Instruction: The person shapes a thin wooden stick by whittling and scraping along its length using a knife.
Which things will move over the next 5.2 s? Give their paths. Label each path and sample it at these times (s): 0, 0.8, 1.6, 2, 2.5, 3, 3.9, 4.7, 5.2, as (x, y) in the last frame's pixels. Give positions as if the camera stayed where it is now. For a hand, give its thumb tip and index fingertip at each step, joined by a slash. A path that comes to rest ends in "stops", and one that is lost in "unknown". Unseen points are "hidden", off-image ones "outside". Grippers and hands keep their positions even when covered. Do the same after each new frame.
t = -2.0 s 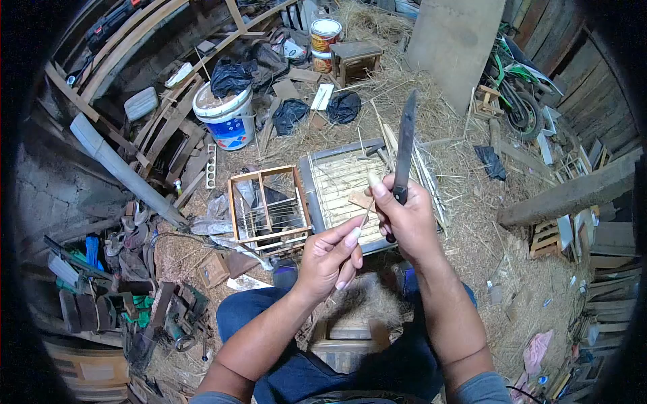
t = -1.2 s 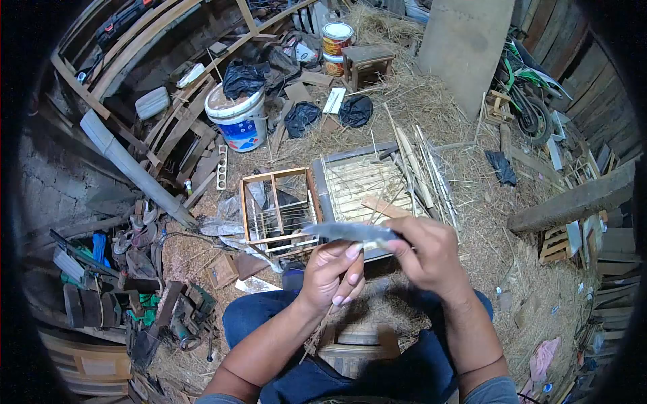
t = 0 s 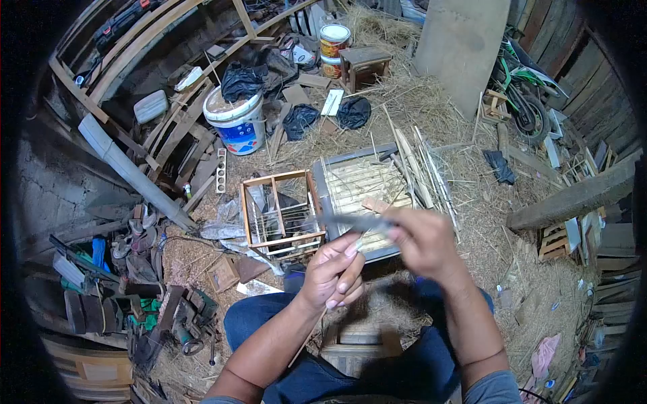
knife with dark handle: (366, 221) (404, 201) (365, 244) (394, 207) (368, 239) (372, 227) (396, 194) (359, 237) (362, 233)
thin wooden stick: (328, 301) (326, 306) (346, 297) (340, 299) (347, 292) (342, 295) (340, 297) (339, 288) (333, 298)
left hand: (349, 247)/(368, 219) (347, 256)/(366, 226) (362, 249)/(373, 227) (362, 254)/(378, 229) (370, 243)/(383, 226) (366, 244)/(380, 229) (360, 251)/(380, 229) (359, 242)/(365, 223) (357, 245)/(367, 231)
right hand: (388, 228)/(388, 221) (394, 207)/(392, 200) (386, 251)/(396, 247) (409, 221)/(419, 222) (388, 242)/(399, 238) (393, 232)/(406, 232) (405, 211)/(401, 191) (379, 246)/(390, 243) (386, 239)/(395, 238)

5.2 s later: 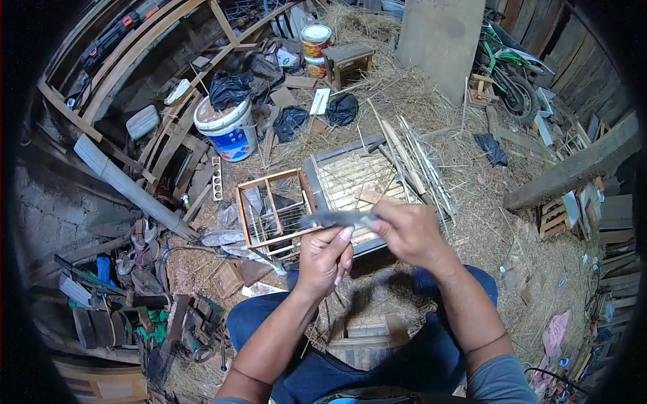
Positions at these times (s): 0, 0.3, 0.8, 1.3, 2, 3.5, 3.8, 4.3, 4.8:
knife with dark handle: (350, 218) (346, 226) (352, 213) (345, 218) (373, 175) (374, 190) (339, 231) (348, 223) (351, 232)
thin wooden stick: (329, 285) (327, 284) (329, 282) (329, 283) (326, 287) (323, 290) (321, 293) (324, 297) (321, 303)
left hand: (347, 231)/(356, 218) (347, 233)/(355, 217) (347, 229)/(356, 220) (345, 228)/(355, 221) (346, 238)/(357, 223) (342, 238)/(357, 224) (338, 235)/(352, 225) (344, 239)/(358, 231) (345, 248)/(361, 238)
right hand: (373, 221)/(382, 220) (366, 228)/(374, 224) (372, 217)/(377, 212) (369, 214)/(379, 216) (388, 189)/(401, 194) (389, 198)/(399, 203) (359, 233)/(368, 231) (367, 223)/(374, 222) (367, 235)/(377, 233)

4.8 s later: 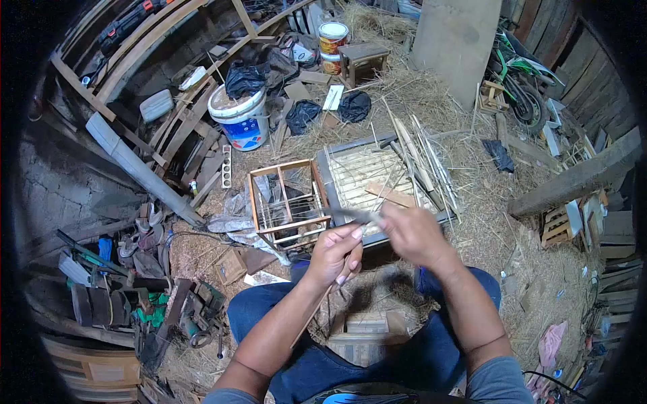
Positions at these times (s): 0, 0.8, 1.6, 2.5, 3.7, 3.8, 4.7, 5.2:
knife with dark handle: (364, 216) (429, 160) (385, 212) (417, 195) (442, 192) (438, 195) (426, 203) (454, 177)
thin wooden stick: (331, 285) (356, 280) (356, 277) (378, 266) (399, 261) (398, 262) (384, 272) (403, 287)
left hand: (358, 231)/(373, 223) (386, 228)/(395, 220) (382, 221)/(390, 209) (407, 223)/(412, 207) (429, 214)/(435, 199) (428, 215)/(436, 202) (416, 224)/(423, 209) (435, 233)/(437, 219)
right hand: (380, 220)/(389, 219) (420, 176)/(418, 187) (406, 221)/(409, 214) (435, 209)/(440, 208) (456, 205)/(458, 208) (454, 203)/(459, 209) (442, 210)/(445, 211) (443, 199)/(441, 206)

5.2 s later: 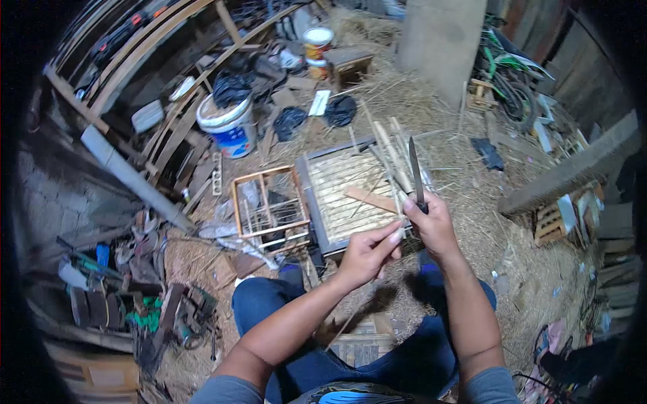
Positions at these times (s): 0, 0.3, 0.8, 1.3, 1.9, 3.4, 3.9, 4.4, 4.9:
knife with dark handle: (417, 178) (386, 189) (375, 189) (367, 213) (383, 202) (408, 228) (416, 263) (385, 273) (357, 275)
thin wooden stick: (368, 289) (354, 290) (346, 286) (338, 284) (338, 281) (362, 287) (354, 325) (323, 335) (308, 335)
left hand: (398, 235)/(403, 221) (366, 228)/(374, 219) (361, 227)/(368, 215) (363, 224)/(379, 220) (364, 221)/(378, 209) (406, 235)/(415, 219) (407, 273)/(407, 290) (382, 283)/(400, 276) (363, 284)/(377, 291)
right hand: (405, 200)/(405, 207) (379, 209)/(383, 209) (378, 206)/(381, 213) (386, 219)/(390, 217) (403, 208)/(407, 207) (425, 237)/(435, 233) (433, 279)/(443, 275) (406, 288)/(417, 284) (380, 291)/(396, 285)

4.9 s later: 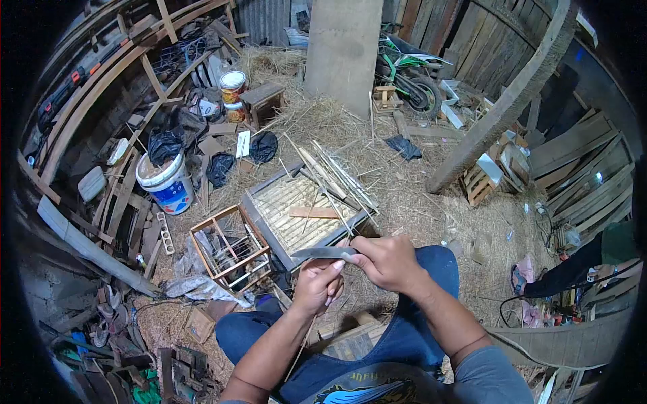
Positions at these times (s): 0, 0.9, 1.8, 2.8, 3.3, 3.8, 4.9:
knife with dark handle: (332, 252) (350, 233) (316, 240) (320, 216) (258, 245) (259, 243) (317, 242)
thin wooden stick: (313, 315) (315, 310) (300, 323) (290, 322) (282, 321) (274, 311) (298, 319)
left hand: (338, 259)/(350, 261) (336, 250)/(345, 232) (314, 259)/(325, 243) (297, 264)/(305, 245) (287, 260)/(293, 243) (278, 250)/(285, 234) (312, 256)/(325, 251)
right hand: (352, 256)/(361, 250) (365, 237)/(368, 235) (329, 243)/(338, 243) (322, 229)/(319, 237) (271, 247)/(272, 244) (273, 247)/(276, 243) (334, 247)/(343, 245)

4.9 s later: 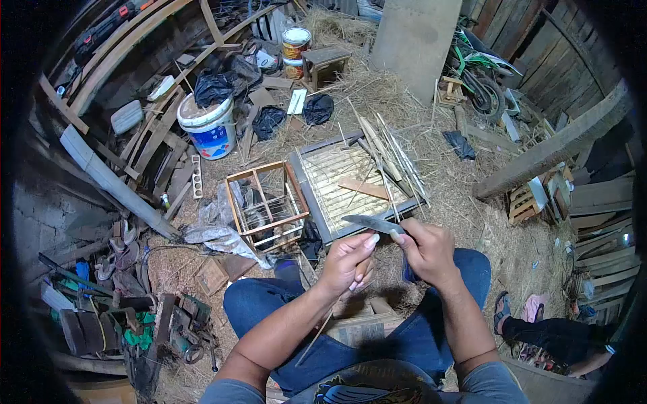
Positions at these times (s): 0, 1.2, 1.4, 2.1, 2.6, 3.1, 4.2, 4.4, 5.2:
knife with dark handle: (379, 224) (375, 222) (383, 216) (417, 178) (374, 231) (390, 230) (407, 206) (412, 209) (406, 219)
thin wooden stick: (336, 306) (332, 298) (331, 297) (346, 291) (334, 299) (337, 302) stops
left hand: (371, 239)/(385, 237) (368, 238)/(385, 230) (368, 237)/(384, 225) (384, 246)/(393, 226) (371, 238)/(384, 220) (377, 246)/(392, 226) (375, 249)/(394, 228) stops
right hand: (398, 235)/(406, 235) (392, 233)/(399, 232) (398, 222)/(406, 224) (403, 205)/(403, 210) (391, 239)/(399, 238) (408, 235)/(415, 235) (423, 218)/(430, 220) (422, 223)/(422, 218) (423, 231)/(427, 233)

